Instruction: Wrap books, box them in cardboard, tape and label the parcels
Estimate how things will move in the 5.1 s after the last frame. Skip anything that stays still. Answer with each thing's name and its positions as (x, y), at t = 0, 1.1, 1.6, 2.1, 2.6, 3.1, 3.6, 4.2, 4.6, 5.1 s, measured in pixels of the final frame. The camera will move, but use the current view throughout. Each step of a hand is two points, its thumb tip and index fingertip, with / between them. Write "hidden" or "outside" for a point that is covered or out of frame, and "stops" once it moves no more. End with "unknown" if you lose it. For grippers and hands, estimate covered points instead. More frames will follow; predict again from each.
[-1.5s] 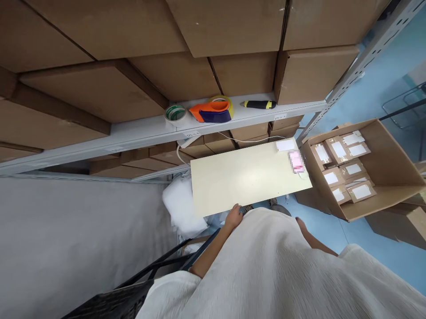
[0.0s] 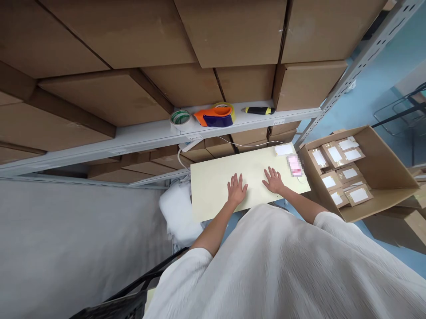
left hand: (246, 184)/(241, 174) (255, 184)/(247, 175) (248, 190)/(239, 182) (224, 218)/(213, 209) (176, 296)/(156, 296) outside outside outside outside outside
right hand: (263, 180)/(265, 170) (268, 178)/(267, 167) (258, 182)/(256, 171) (234, 206)/(230, 192) (183, 271)/(169, 260) outside outside outside outside outside

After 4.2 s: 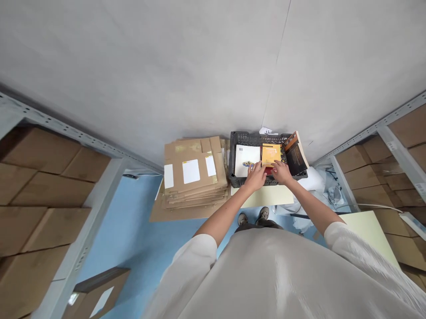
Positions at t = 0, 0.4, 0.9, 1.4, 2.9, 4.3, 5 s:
small orange book: (271, 155) (270, 155) (268, 156) (283, 167) (389, 264) (361, 254) (362, 255)
left hand: (265, 173)/(267, 165) (264, 169)/(266, 163) (262, 165)/(265, 161) (282, 175)/(287, 173) (391, 263)/(388, 265) (355, 253)/(361, 255) (353, 244)/(358, 247)
right hand: (273, 170)/(271, 164) (274, 167)/(270, 159) (272, 165)/(270, 165) (292, 178)/(287, 172) (396, 278)/(388, 266) (361, 270)/(363, 263) (361, 265)/(361, 260)

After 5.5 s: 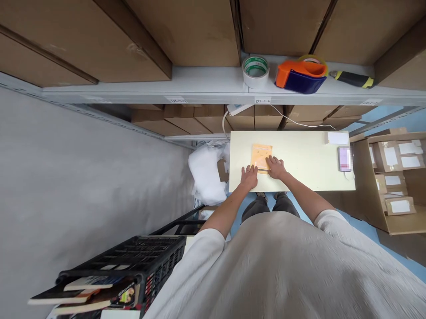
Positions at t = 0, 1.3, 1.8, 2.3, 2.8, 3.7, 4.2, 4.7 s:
small orange book: (262, 157) (246, 148) (249, 150) (248, 149) (245, 155) (250, 155) (261, 152) (245, 152)
left hand: (255, 178)/(257, 167) (244, 173)/(245, 160) (251, 172)/(249, 161) (252, 166)/(251, 154) (238, 164)/(237, 154) (251, 172)/(250, 162) (258, 164)/(259, 157) (241, 157)/(240, 151)
right hand: (269, 170)/(266, 158) (253, 162)/(251, 157) (257, 156)/(258, 155) (252, 157)/(253, 152) (257, 161)/(255, 160) (261, 163)/(262, 160) (266, 161)/(266, 158) (254, 165)/(251, 164)

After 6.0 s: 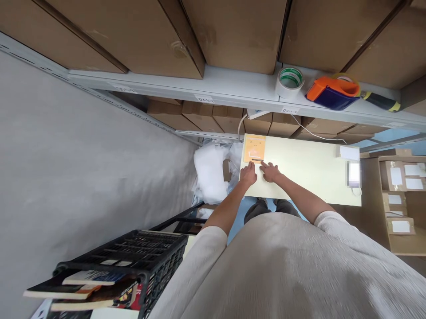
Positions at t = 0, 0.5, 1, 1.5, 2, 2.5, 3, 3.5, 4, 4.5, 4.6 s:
black and yellow utility knife: (381, 101) (381, 101) (381, 101) (381, 101) (373, 100) (353, 165) (335, 173) (341, 181) stops
left hand: (254, 174)/(254, 163) (259, 177)/(261, 166) (285, 173)/(288, 162) (312, 170)/(314, 159) (322, 173)/(322, 165) (330, 176)/(329, 169) (324, 183)/(323, 176) (320, 181)/(320, 174) (304, 175)/(305, 167) (289, 174)/(292, 168) (290, 175)/(293, 168)
right hand: (265, 176)/(259, 169) (269, 175)/(264, 169) (302, 173)/(298, 167) (376, 123)/(379, 111) (375, 107)/(374, 101) (353, 171)/(353, 168) (336, 178)/(336, 176) (341, 168)/(339, 166) (345, 110)/(347, 92) (336, 104)/(337, 95) (337, 107)/(338, 99)

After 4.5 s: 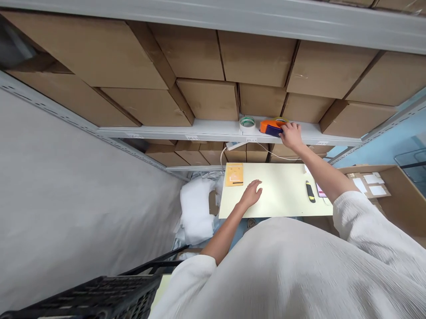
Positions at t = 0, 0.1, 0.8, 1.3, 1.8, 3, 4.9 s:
orange and blue tape dispenser: (274, 128) (275, 128) (298, 174) (301, 192) stops
left hand: (260, 188)/(263, 183) (261, 189)/(263, 183) (279, 193)/(282, 189) (280, 203)/(281, 198) (279, 204)/(279, 198) (215, 238)/(214, 226) (195, 218)/(188, 221)
right hand: (278, 133)/(279, 128) (279, 134)/(280, 130) (297, 183)/(298, 181) (297, 198)/(299, 197) (297, 199)/(299, 199) (234, 212)/(235, 211) (198, 211)/(197, 211)

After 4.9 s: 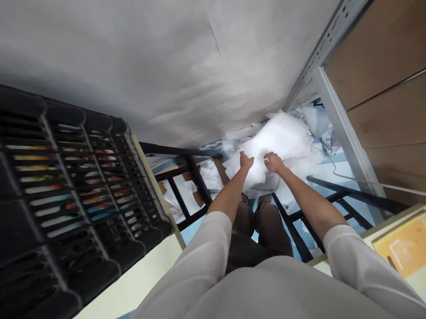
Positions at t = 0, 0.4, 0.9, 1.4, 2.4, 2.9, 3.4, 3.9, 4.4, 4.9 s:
translucent white foam sheet: (256, 164) (258, 165) (257, 162) (260, 163) (308, 204) (359, 285) (353, 296) (362, 305) (353, 295) (353, 295)
left hand: (253, 157)/(246, 151) (252, 161)/(252, 159) (252, 157)/(251, 157) (251, 155)/(252, 155) (315, 176)/(315, 178) (349, 259)/(357, 250) (336, 293)/(344, 276) (339, 303)/(344, 286) (336, 286)/(344, 258) (348, 270)/(361, 248)
right hand: (265, 161)/(263, 158) (268, 163)/(266, 161) (270, 161)/(267, 159) (272, 161)/(269, 159) (338, 187)/(328, 182) (396, 310)/(393, 292) outside outside outside/(371, 305) (382, 295)/(376, 276)

